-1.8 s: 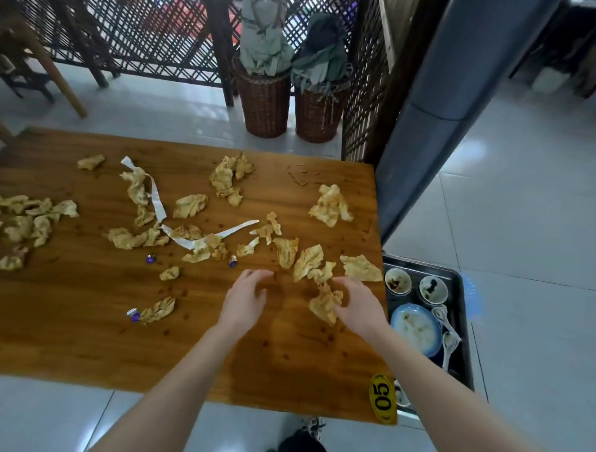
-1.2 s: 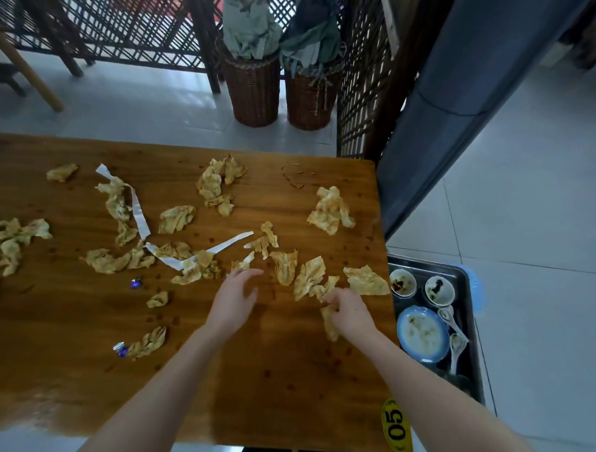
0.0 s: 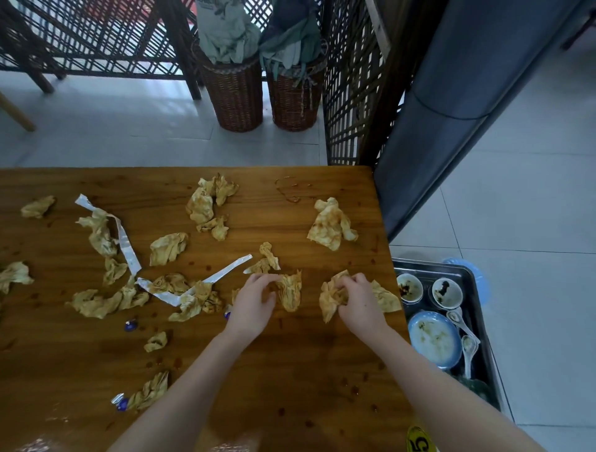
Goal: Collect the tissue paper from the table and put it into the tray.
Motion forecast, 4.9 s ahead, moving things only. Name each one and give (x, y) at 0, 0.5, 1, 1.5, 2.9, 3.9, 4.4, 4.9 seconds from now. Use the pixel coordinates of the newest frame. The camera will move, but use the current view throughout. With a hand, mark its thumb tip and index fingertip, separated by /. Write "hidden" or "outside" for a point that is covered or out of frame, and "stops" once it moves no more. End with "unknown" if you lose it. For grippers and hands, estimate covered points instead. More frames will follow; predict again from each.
crumpled stained tissue wad: (332, 295) (365, 292) (364, 294) (358, 298) (287, 290) (315, 289) (333, 290) (351, 287)
flat pale tissue: (385, 297) (378, 278) hidden hidden hidden hidden hidden hidden
crumpled brown tissue: (291, 291) (292, 289) (292, 290) (293, 290) (200, 291) hidden hidden hidden
small twisted tissue: (264, 260) (264, 260) (264, 260) (264, 260) (264, 260) (264, 260) (270, 259) (283, 256)
left hand: (272, 292)/(282, 276) (289, 288)/(298, 270) (289, 290)/(298, 273) (290, 292)/(299, 274) (214, 310)/(223, 293) (247, 292)/(255, 271) (262, 269)/(270, 248) (277, 261)/(288, 249)
right hand: (342, 302)/(334, 285) (372, 301)/(371, 281) (366, 307)/(368, 277) (363, 301)/(364, 285) (287, 298)/(286, 275) (310, 296)/(315, 277) (325, 297)/(332, 277) (344, 293)/(352, 275)

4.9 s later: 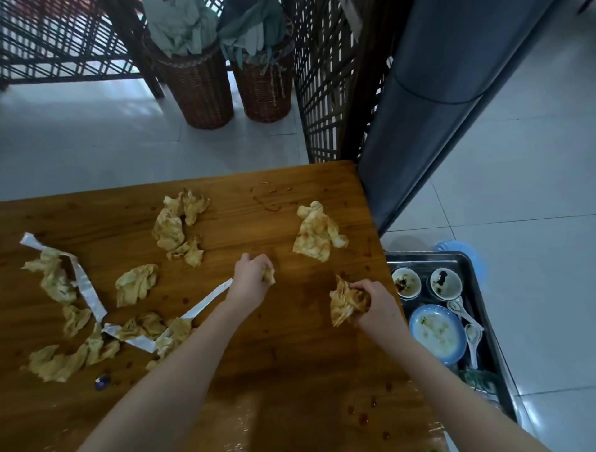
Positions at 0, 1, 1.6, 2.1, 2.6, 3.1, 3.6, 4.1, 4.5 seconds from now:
crumpled stained tissue wad: (347, 301) (394, 303) (465, 337) (470, 339) (445, 339) stops
large stained tissue: (319, 232) (333, 241) (448, 294) (473, 320) hidden hidden hidden hidden hidden
left hand: (263, 282)/(273, 268) (320, 235)/(327, 224) (441, 292)/(451, 283) (471, 321)/(470, 289) (436, 299)/(441, 276) (344, 310)/(346, 282) (225, 372)/(221, 342) (127, 399)/(124, 370) (97, 386)/(99, 357)
right hand: (340, 312)/(346, 290) (398, 309)/(401, 287) (484, 351)/(482, 328) (494, 348)/(504, 317) (492, 329)/(494, 304) (413, 312)/(409, 284) (302, 343)/(292, 314) (198, 370)/(192, 327) (162, 366)/(171, 314)

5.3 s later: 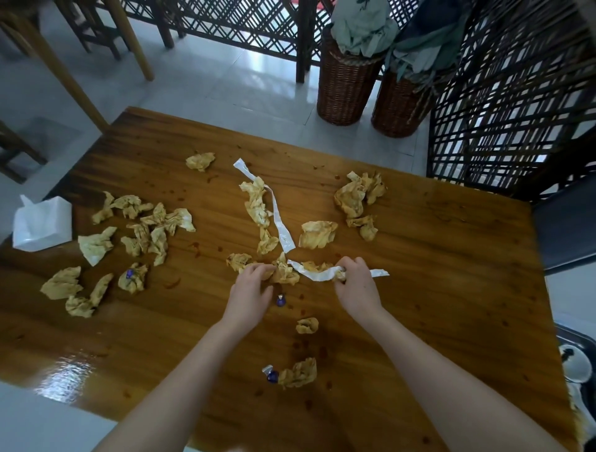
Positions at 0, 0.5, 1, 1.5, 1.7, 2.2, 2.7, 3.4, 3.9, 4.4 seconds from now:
crumpled yellow tissue: (341, 275) (312, 277) (320, 278) (311, 318) (310, 327) (322, 323) (405, 333) (510, 376) (503, 379) (453, 363)
white paper strip: (328, 274) (309, 273) (315, 277) (311, 310) (305, 319) (316, 316) (391, 322) (485, 360) (478, 362) (431, 346)
left hand: (271, 285)/(275, 264) (259, 277)/(261, 257) (257, 277)/(260, 257) (259, 296)/(263, 275) (256, 305)/(259, 282) (256, 307)/(259, 285) (339, 307)/(346, 287) (383, 330)/(384, 307) (373, 338)/(379, 328) (341, 348)/(344, 332)
right hand: (338, 278)/(333, 269) (310, 287)/(307, 256) (317, 286)/(315, 267) (307, 326)/(306, 303) (301, 338)/(302, 311) (313, 332)/(313, 316) (396, 339)/(399, 324) (494, 379)/(501, 364) (490, 385)/(494, 365) (443, 374)/(442, 358)

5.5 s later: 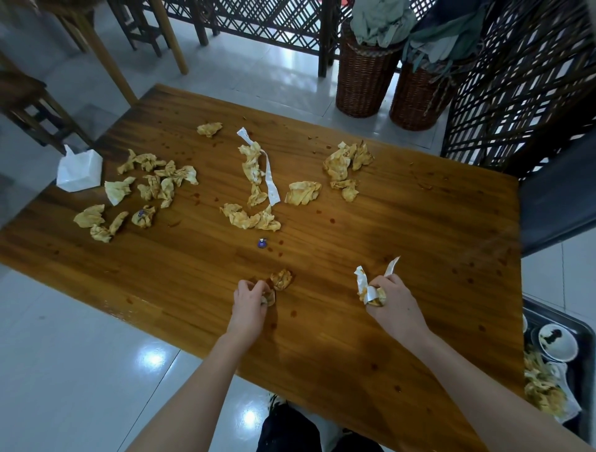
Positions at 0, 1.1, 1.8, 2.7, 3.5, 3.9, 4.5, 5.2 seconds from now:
crumpled yellow tissue: (375, 295) (373, 293) (386, 295) (370, 287) (374, 292) (424, 297) (595, 383) outside
white paper strip: (369, 292) (368, 291) (379, 294) (365, 285) (372, 292) (412, 294) (558, 371) (566, 399)
small tissue ball: (281, 279) (281, 279) (290, 280) (261, 284) (262, 243) (339, 242) (533, 318) (585, 377)
twisted stained tissue: (267, 295) (264, 286) (290, 280) (261, 283) (262, 243) (340, 242) (535, 318) (587, 377)
left hand: (264, 300)/(269, 288) (270, 291)/(271, 280) (288, 284)/(297, 273) (262, 293)/(265, 272) (261, 253)/(269, 239) (334, 252)/(349, 238) (531, 325)/(549, 315) (580, 391)/outside
right hand: (365, 307)/(365, 293) (363, 304)/(363, 290) (373, 304)/(375, 290) (358, 298)/(359, 282) (361, 299)/(366, 285) (407, 302)/(412, 288) (568, 385)/(578, 371) (585, 420)/outside

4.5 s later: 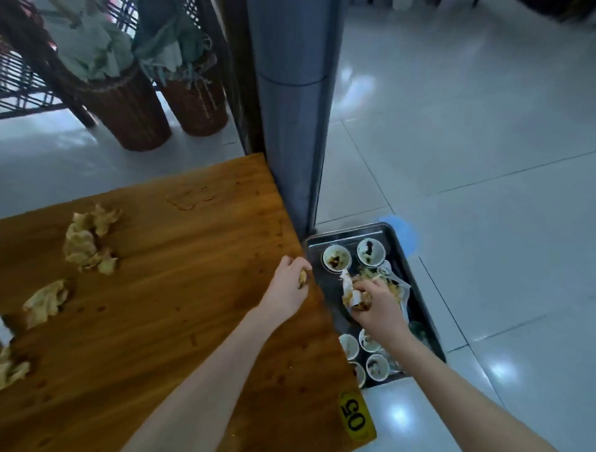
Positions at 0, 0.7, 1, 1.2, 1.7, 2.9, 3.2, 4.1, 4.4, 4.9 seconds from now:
crumpled yellow tissue: (359, 299) (397, 294) (392, 292) (385, 296) (385, 296) hidden hidden hidden hidden hidden
white paper strip: (353, 295) (386, 298) (376, 291) (375, 293) (375, 293) hidden hidden hidden hidden hidden
small tissue ball: (303, 278) (376, 281) hidden hidden hidden hidden hidden hidden hidden hidden
twisted stained tissue: (303, 278) (377, 280) (372, 278) hidden hidden hidden hidden hidden hidden hidden
large crumpled tissue clump: (89, 237) (89, 237) (89, 237) (89, 237) (89, 237) (89, 237) (89, 237) (89, 241) (99, 243) (90, 244)
left hand: (306, 283)/(312, 267) (379, 294)/(379, 262) (367, 285)/(373, 256) (370, 283)/(379, 255) (338, 277)/(346, 252) (26, 332)/(19, 303) (24, 313)/(19, 284) (26, 292)/(22, 269) (23, 289)/(20, 268) (33, 293)/(33, 271)
right hand: (351, 311)/(351, 295) (393, 310)/(398, 280) (391, 307)/(400, 276) (395, 307)/(405, 275) (381, 295)/(385, 265) (108, 294)/(101, 264) (101, 274)/(93, 249) (83, 224)/(82, 209) (93, 233)/(93, 217) (86, 233)/(83, 223)

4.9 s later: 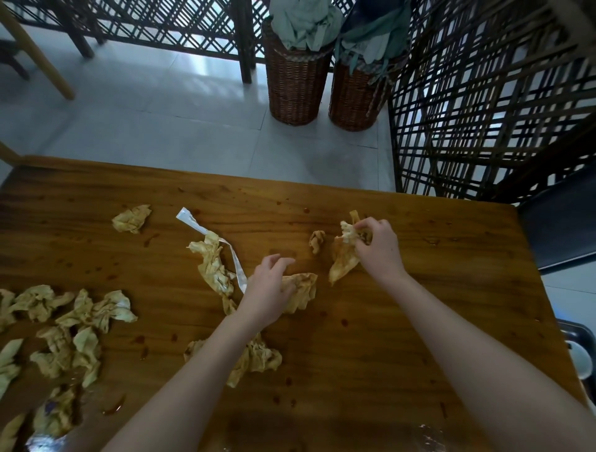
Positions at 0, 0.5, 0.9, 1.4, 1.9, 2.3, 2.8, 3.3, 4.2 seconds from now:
folded yellow tissue: (300, 291) (306, 285) (327, 241) (334, 268) (428, 323) (582, 390) outside outside outside
large crumpled tissue clump: (348, 248) (377, 268) (400, 277) (399, 289) (451, 323) (578, 392) outside (592, 428) (592, 428)
small brown tissue scrap: (317, 241) (317, 241) (326, 240) (333, 267) (418, 316) (551, 374) outside hidden hidden
left hand: (295, 282)/(294, 255) (294, 288)/(307, 269) (319, 246)/(325, 227) (322, 274)/(334, 256) (406, 322)/(426, 294) (543, 381)/(564, 351) outside outside (567, 369)/(574, 335)
right hand: (354, 237)/(352, 225) (387, 262)/(388, 251) (415, 271)/(415, 259) (415, 285)/(415, 273) (488, 328)/(491, 319) outside outside outside outside

